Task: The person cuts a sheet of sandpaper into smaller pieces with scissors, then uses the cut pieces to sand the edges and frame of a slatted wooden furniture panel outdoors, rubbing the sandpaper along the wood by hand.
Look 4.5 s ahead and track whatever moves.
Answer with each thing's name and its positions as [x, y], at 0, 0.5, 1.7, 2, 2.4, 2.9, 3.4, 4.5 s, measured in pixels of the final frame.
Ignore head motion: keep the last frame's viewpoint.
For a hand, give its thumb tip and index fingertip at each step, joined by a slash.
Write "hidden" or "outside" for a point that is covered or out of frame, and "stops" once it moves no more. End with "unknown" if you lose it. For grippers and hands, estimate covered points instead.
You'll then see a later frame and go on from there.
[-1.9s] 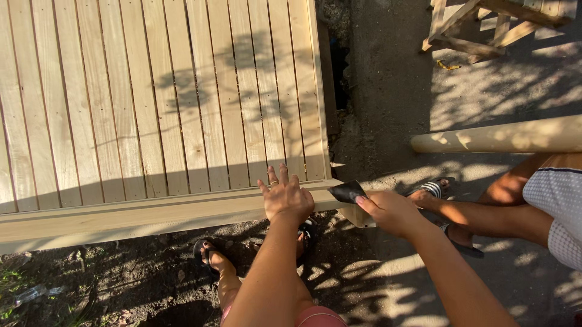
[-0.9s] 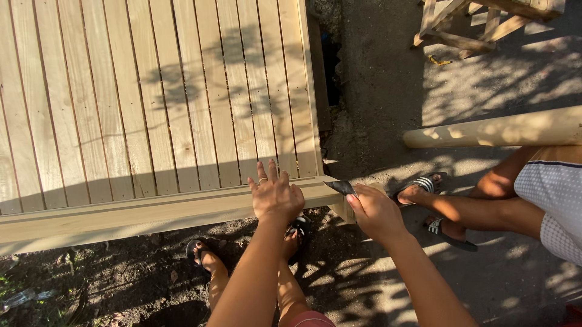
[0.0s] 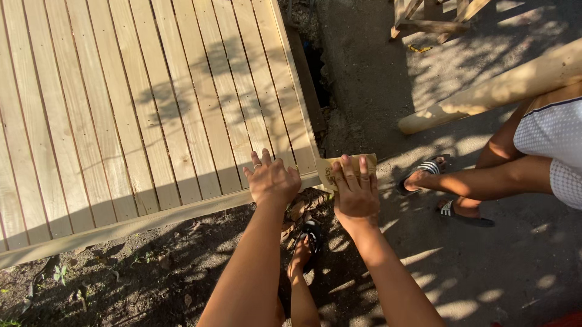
piece of black sandpaper with tan backing: [344, 169] [349, 196] [341, 156] [356, 178] [376, 179] [358, 169] [349, 153] [352, 189]
right hand: [343, 197]/[342, 173] [345, 210]/[343, 185] [338, 179]/[344, 159] [344, 175]/[349, 158] [345, 171]/[349, 165] [354, 173]/[366, 157] [345, 171]/[356, 156] [333, 189]/[363, 161]

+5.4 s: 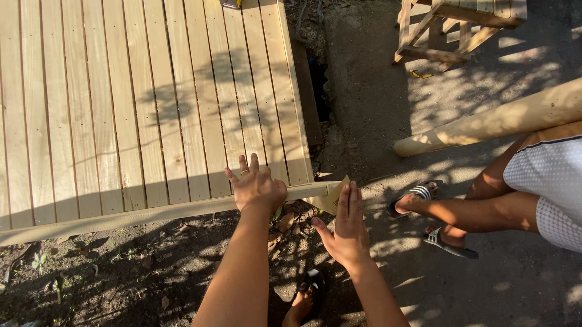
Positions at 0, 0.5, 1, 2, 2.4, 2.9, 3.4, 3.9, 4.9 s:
piece of black sandpaper with tan backing: [337, 195] [334, 181] [349, 190] [352, 186] [338, 206] [310, 216] [327, 191] [262, 205] [293, 210]
left hand: [276, 184]/[265, 179] [280, 183]/[269, 179] [279, 178]/[269, 177] [291, 186]/[280, 175] [257, 174]/[257, 154] [153, 197]/[152, 177] [169, 180]/[166, 161] [210, 193]/[200, 180] [202, 204]/[196, 197]
right hand: [315, 210]/[349, 176] [328, 200]/[339, 180] [333, 211]/[334, 189] [340, 192]/[344, 193] [306, 192]/[310, 175] [276, 200]/[282, 180] [280, 189]/[284, 188] [262, 210]/[259, 208] [292, 215]/[289, 213]

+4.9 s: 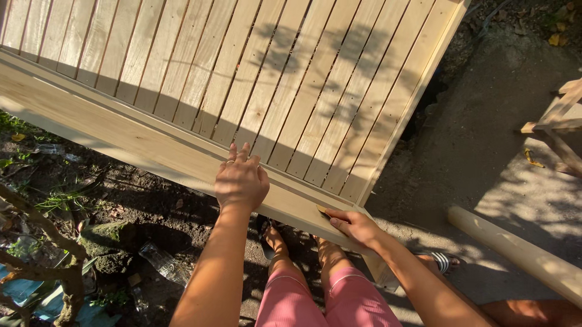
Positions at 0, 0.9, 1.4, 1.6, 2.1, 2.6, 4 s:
piece of black sandpaper with tan backing: [327, 213] [336, 211] [343, 214] [323, 209] [273, 196] [269, 201] [283, 212]
left hand: [259, 168]/[255, 155] [264, 170]/[258, 162] [266, 175]/[262, 165] [263, 174]/[259, 164] [259, 171]/[257, 158] [260, 167]/[258, 153] [258, 172]/[260, 147]
right hand: [325, 219]/[321, 211] [322, 206]/[319, 214] [326, 208]/[323, 215] [280, 195]/[280, 201] [291, 208]/[290, 209] [284, 211]/[285, 213] [297, 225]/[284, 210]

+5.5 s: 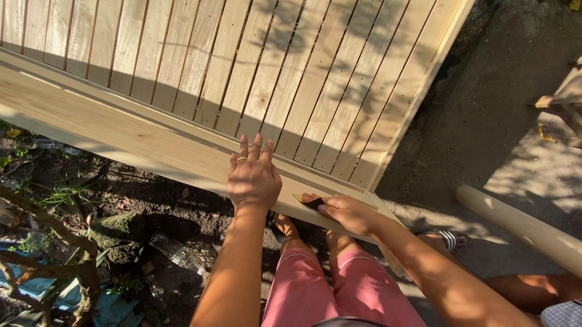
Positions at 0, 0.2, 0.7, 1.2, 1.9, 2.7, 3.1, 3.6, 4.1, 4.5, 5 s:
piece of black sandpaper with tan backing: [310, 201] [322, 204] [347, 211] [350, 204] [292, 187] [353, 211] [375, 213] [363, 201] [361, 219] [374, 220] [374, 227]
left hand: [271, 164]/[269, 141] [272, 162]/[269, 140] [273, 164]/[269, 146] [272, 164]/[269, 147] [269, 161]/[266, 145] [264, 160]/[263, 145] [257, 158]/[257, 146] [322, 177]/[326, 164] [331, 184]/[336, 180] [338, 191]/[342, 181] [335, 195]/[339, 183]
right hand: [315, 206]/[308, 213] [323, 207]/[319, 208] [338, 209]/[327, 202] [339, 203]/[328, 199] [307, 195]/[299, 189] [350, 214]/[340, 207] [373, 215]/[377, 223] [367, 214]/[366, 211] [371, 229]/[363, 222] [378, 224]/[378, 223] [377, 230]/[370, 222]

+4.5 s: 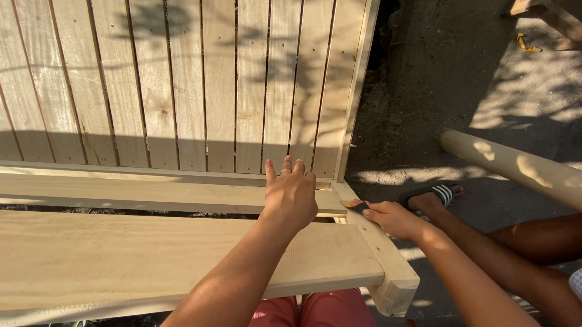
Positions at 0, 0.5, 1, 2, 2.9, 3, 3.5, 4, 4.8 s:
piece of black sandpaper with tan backing: [356, 206] [358, 217] [354, 224] [364, 223] [345, 194] [347, 197] [348, 208] [357, 228] [348, 214]
left hand: [302, 195]/[305, 178] [298, 202]/[301, 184] [320, 213]/[330, 174] [302, 205]/[312, 165] [288, 195]/[290, 162] [285, 194]/[286, 164] [284, 182]/[283, 151] [311, 178]/[314, 150] [318, 179]/[322, 151]
right hand: [362, 212]/[363, 206] [362, 221]/[353, 211] [359, 227]/[346, 213] [370, 222]/[352, 221] [350, 204]/[342, 202] [354, 199]/[340, 209] [353, 207]/[337, 206] [360, 213]/[345, 210] [358, 221]/[340, 205]

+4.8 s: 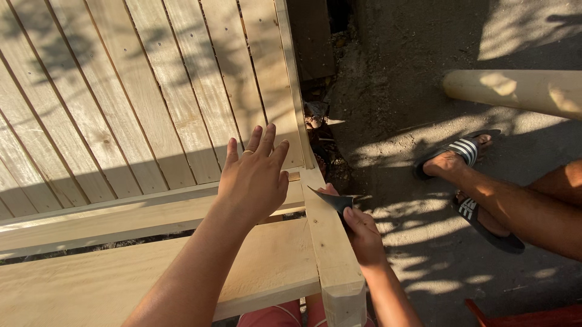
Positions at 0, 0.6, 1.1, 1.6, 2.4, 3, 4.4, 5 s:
piece of black sandpaper with tan backing: [335, 202] [324, 219] [363, 269] [421, 286] [338, 225] [320, 201] [331, 185] [315, 187]
right hand: [345, 208]/[325, 194] [354, 241]/[325, 228] [386, 271]/[350, 251] [437, 281]/[397, 260] [382, 240]/[327, 217] [375, 231]/[328, 202] [357, 198]/[330, 180] [339, 190]/[310, 187]

